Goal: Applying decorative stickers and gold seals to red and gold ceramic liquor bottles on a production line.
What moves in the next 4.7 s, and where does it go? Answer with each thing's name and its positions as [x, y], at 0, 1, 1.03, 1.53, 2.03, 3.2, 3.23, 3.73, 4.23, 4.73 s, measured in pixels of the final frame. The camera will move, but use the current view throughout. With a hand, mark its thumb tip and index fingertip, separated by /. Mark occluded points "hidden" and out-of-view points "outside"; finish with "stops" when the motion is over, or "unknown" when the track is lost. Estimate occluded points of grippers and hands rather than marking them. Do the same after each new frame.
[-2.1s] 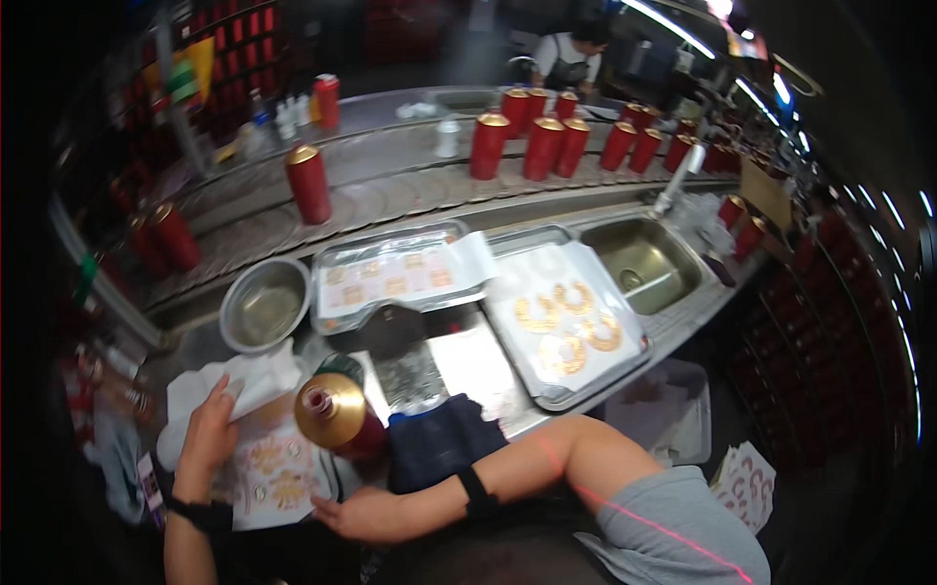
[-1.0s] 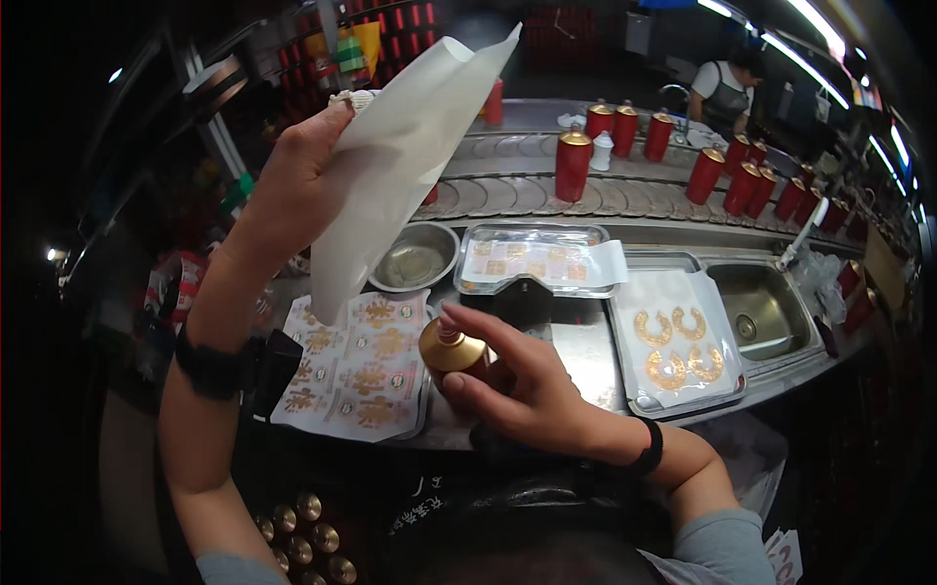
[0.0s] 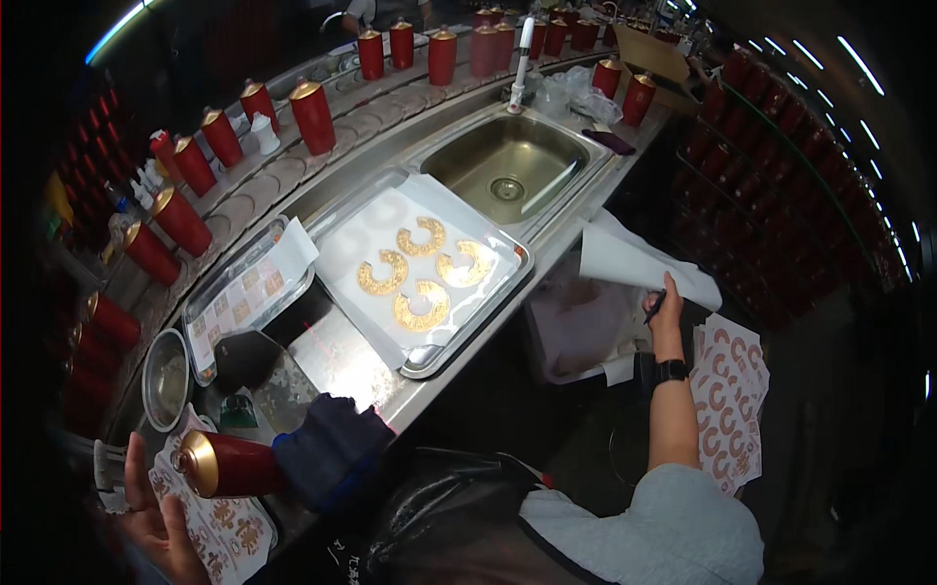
red bottle with gold top: [231, 465] [231, 465] [231, 465] [239, 469] [242, 470] [235, 466] [235, 467] [216, 474] stops
gold C-shaped decal: [420, 237] [420, 237] [420, 237] [432, 225] [437, 223] [465, 187] [448, 192] [211, 417] [195, 515] [196, 480]
dark blue scraper: [653, 306] [485, 229] [487, 229] [496, 218] [499, 221] [524, 187] [511, 191] [332, 388] hidden hidden
left hand: [165, 495]/[116, 442] [252, 519]/[212, 490] [254, 518]/[213, 490] [288, 491]/[218, 459] [279, 491]/[231, 478] [279, 483]/[216, 458] [280, 484]/[216, 459] [250, 514]/[189, 489] [238, 523]/[241, 502] [219, 493]/[197, 482]
right hand: [663, 277]/[658, 282] [457, 214]/[477, 199] [456, 211]/[476, 196] [477, 193]/[486, 189] [475, 205]/[487, 199] [501, 159]/[501, 155] [486, 164]/[485, 158] [279, 359]/[270, 329] [242, 489]/[211, 442] [220, 458]/[189, 422]

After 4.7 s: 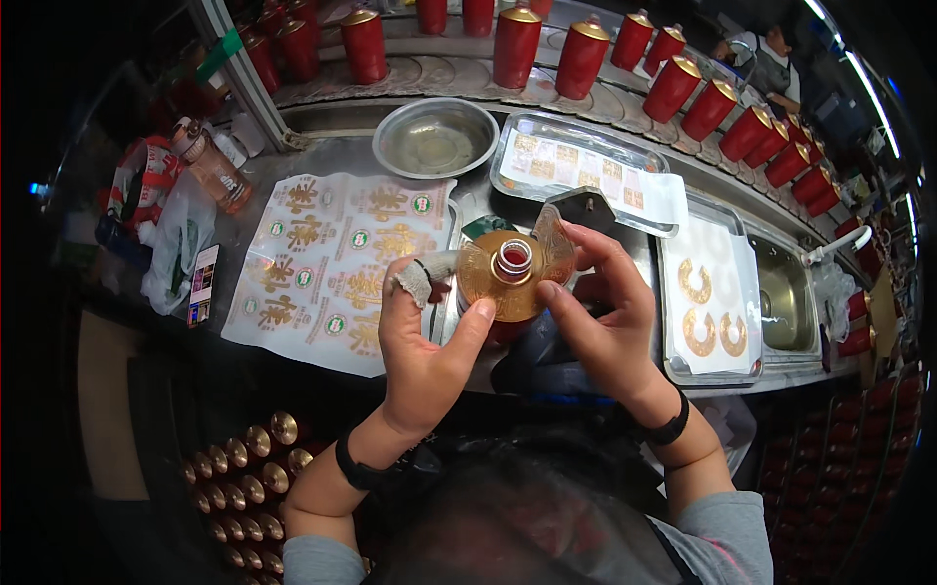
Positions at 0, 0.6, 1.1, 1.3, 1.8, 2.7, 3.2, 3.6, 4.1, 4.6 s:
gold C-shaped decal: [515, 284] [509, 280] [500, 278] [501, 276] [499, 276] [505, 273] [498, 269] stops
right hand: [548, 288]/[560, 227] [530, 278]/[537, 238] [526, 275]/[526, 241] [526, 273]/[526, 240] [524, 276]/[527, 237] [525, 283]/[530, 242] [522, 281]/[529, 237] [523, 278]/[530, 236] [519, 290]/[528, 235] [520, 292]/[530, 235]

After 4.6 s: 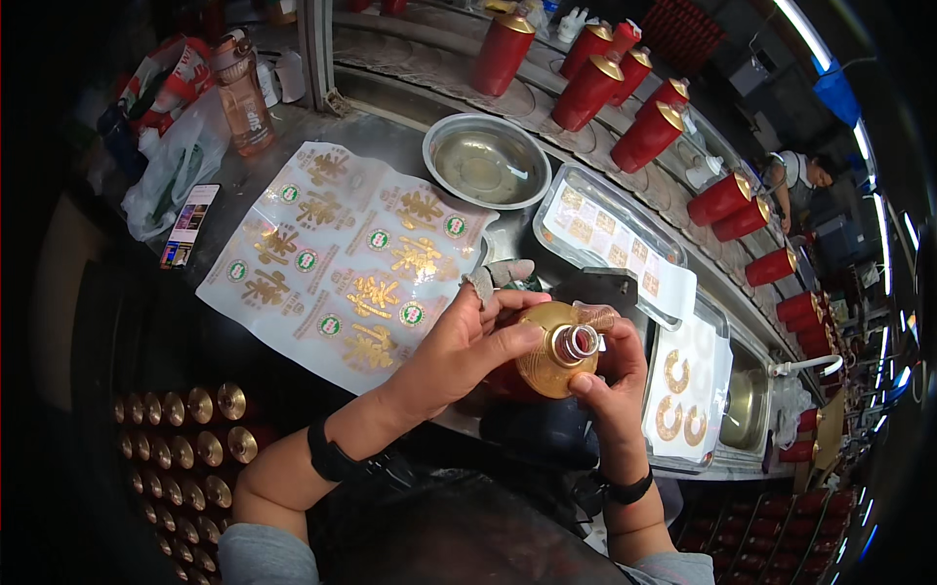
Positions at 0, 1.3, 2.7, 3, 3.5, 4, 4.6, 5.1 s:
red bottle with gold top: [543, 352] [548, 366] [542, 372] [538, 379] [537, 380] [541, 379] [541, 372] [543, 370]
gold C-shaped decal: [558, 351] [558, 364] [546, 370] [541, 378] [540, 378] [544, 378] [544, 372] [545, 369]
left hand: [534, 333]/[528, 271] [527, 372]/[534, 308] [525, 425]/[554, 317] [541, 400]/[547, 320] [540, 397]/[556, 324] [547, 395]/[550, 324] [536, 403]/[561, 337] [539, 400]/[558, 332]
right hand: [568, 380]/[587, 321] [563, 385]/[583, 331] [582, 383]/[587, 329] [557, 392]/[571, 350] [570, 380]/[577, 353] [557, 395]/[574, 368] [556, 384]/[577, 348] [547, 405]/[577, 349]

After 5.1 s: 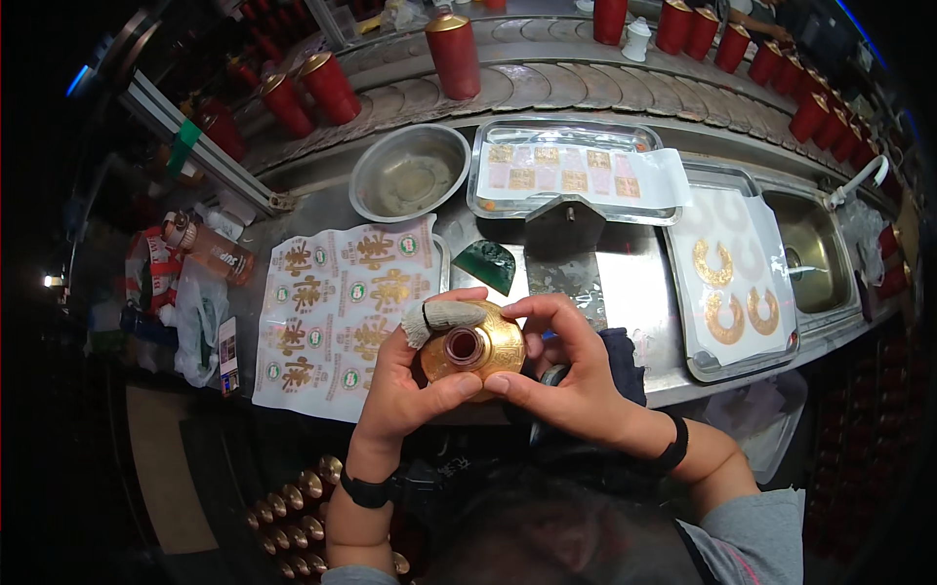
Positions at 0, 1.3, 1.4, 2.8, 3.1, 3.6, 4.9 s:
dark blue scraper: hidden hidden hidden [559, 368] [554, 327] [569, 341] [528, 386]
left hand: [475, 382]/[478, 307] [490, 381]/[484, 297] [492, 380]/[484, 298] [481, 383]/[474, 298] [481, 388]/[476, 303] [493, 384]/[487, 297] [511, 394]/[474, 300]
right hand: [490, 383]/[506, 314] [514, 337]/[507, 305] [512, 336]/[506, 303] [537, 374]/[546, 328] [525, 335]/[536, 299] [548, 332]/[562, 305] [519, 392]/[513, 388]

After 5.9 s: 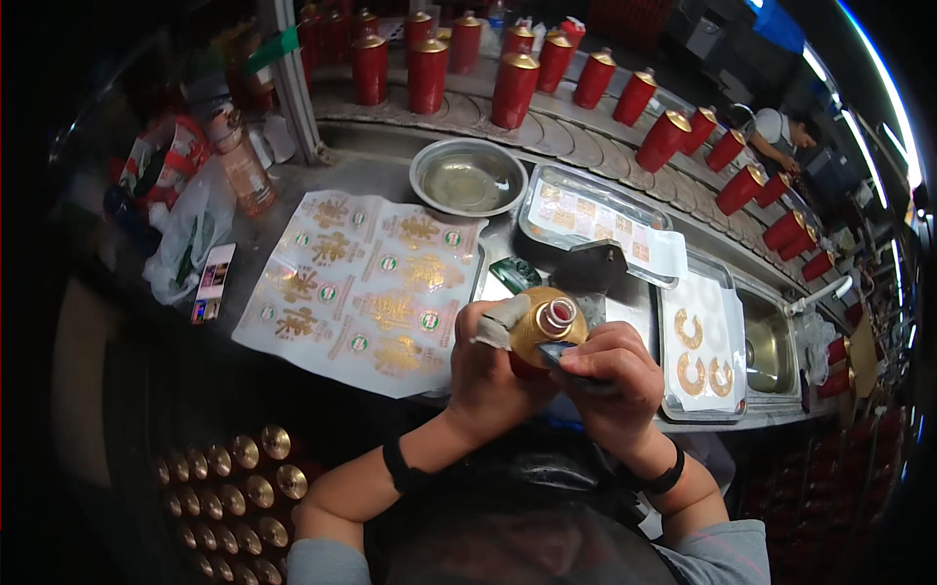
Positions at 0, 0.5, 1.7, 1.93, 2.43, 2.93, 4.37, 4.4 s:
red bottle with gold top: [543, 333] [543, 331] [536, 340] [541, 339] [547, 359] [549, 342] [550, 353] [552, 354]
gold C-shaped decal: [549, 329] [546, 327] [538, 337] [542, 335] [552, 355] [556, 335] [554, 354] [556, 353]
dark blue scraper: [575, 369] [565, 365] [573, 415] [602, 346] [607, 311] [622, 323] [565, 260] [566, 260]
left hand: [553, 364]/[527, 296] [552, 370]/[529, 297] [557, 368]/[530, 305] [556, 370]/[540, 301] [550, 400]/[564, 318] [564, 374]/[546, 304] [553, 406]/[535, 300] [552, 407]/[535, 302]
right hand: [553, 374]/[570, 361] [547, 377]/[562, 361] [560, 399]/[570, 382] [589, 344]/[598, 330] [589, 301]/[598, 287] [602, 312]/[611, 303] [552, 292]/[549, 265] [552, 286]/[549, 260]

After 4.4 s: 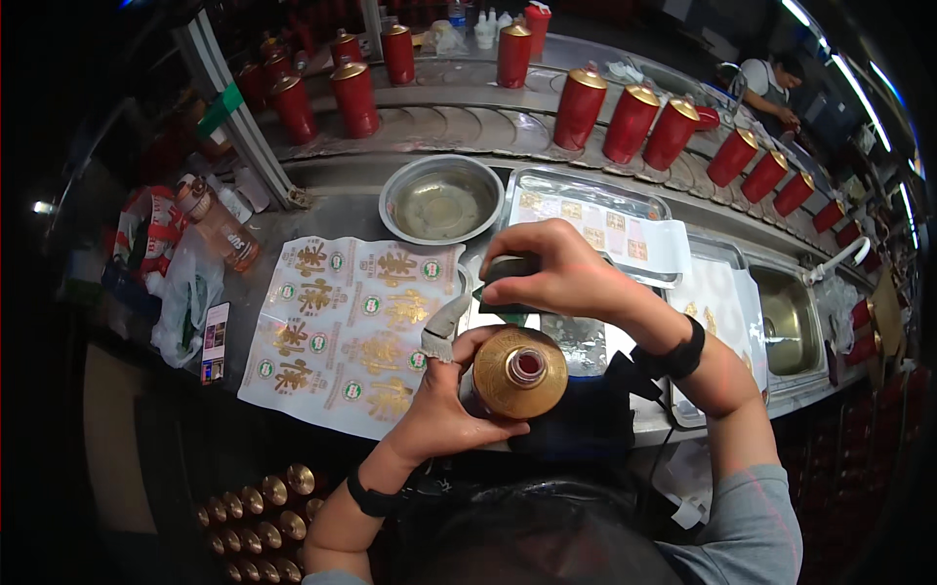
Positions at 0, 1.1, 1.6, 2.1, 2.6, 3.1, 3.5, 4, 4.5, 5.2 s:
red bottle with gold top: [517, 374] [491, 331] [481, 332] [478, 349] [475, 360] [462, 336] [544, 341] [553, 332] [557, 337] [549, 337]
gold C-shaped decal: [521, 373] [493, 325] [482, 328] [479, 348] [477, 357] [462, 326] [546, 268] [551, 271] [557, 272] [548, 273]
dark blue scraper: [508, 278] [493, 374] [481, 375] [544, 308] [488, 286] [479, 422] [623, 378] hidden hidden hidden
left hand: [526, 428]/[493, 323] [517, 369]/[459, 314] [515, 367]/[451, 318] [501, 391]/[454, 316] [491, 406]/[454, 317] [491, 375]/[448, 309] [569, 319]/[524, 266] [579, 308]/[534, 289] [576, 305]/[527, 272] [285, 272]/[271, 259]
right hand: [495, 309]/[492, 281] [510, 401]/[496, 387] [493, 404]/[487, 390] [520, 306]/[534, 293] [466, 289]/[468, 268] [493, 430]/[489, 404] [586, 376]/[595, 343] [571, 394]/[592, 318] [580, 387]/[598, 325] [565, 381]/[586, 321]

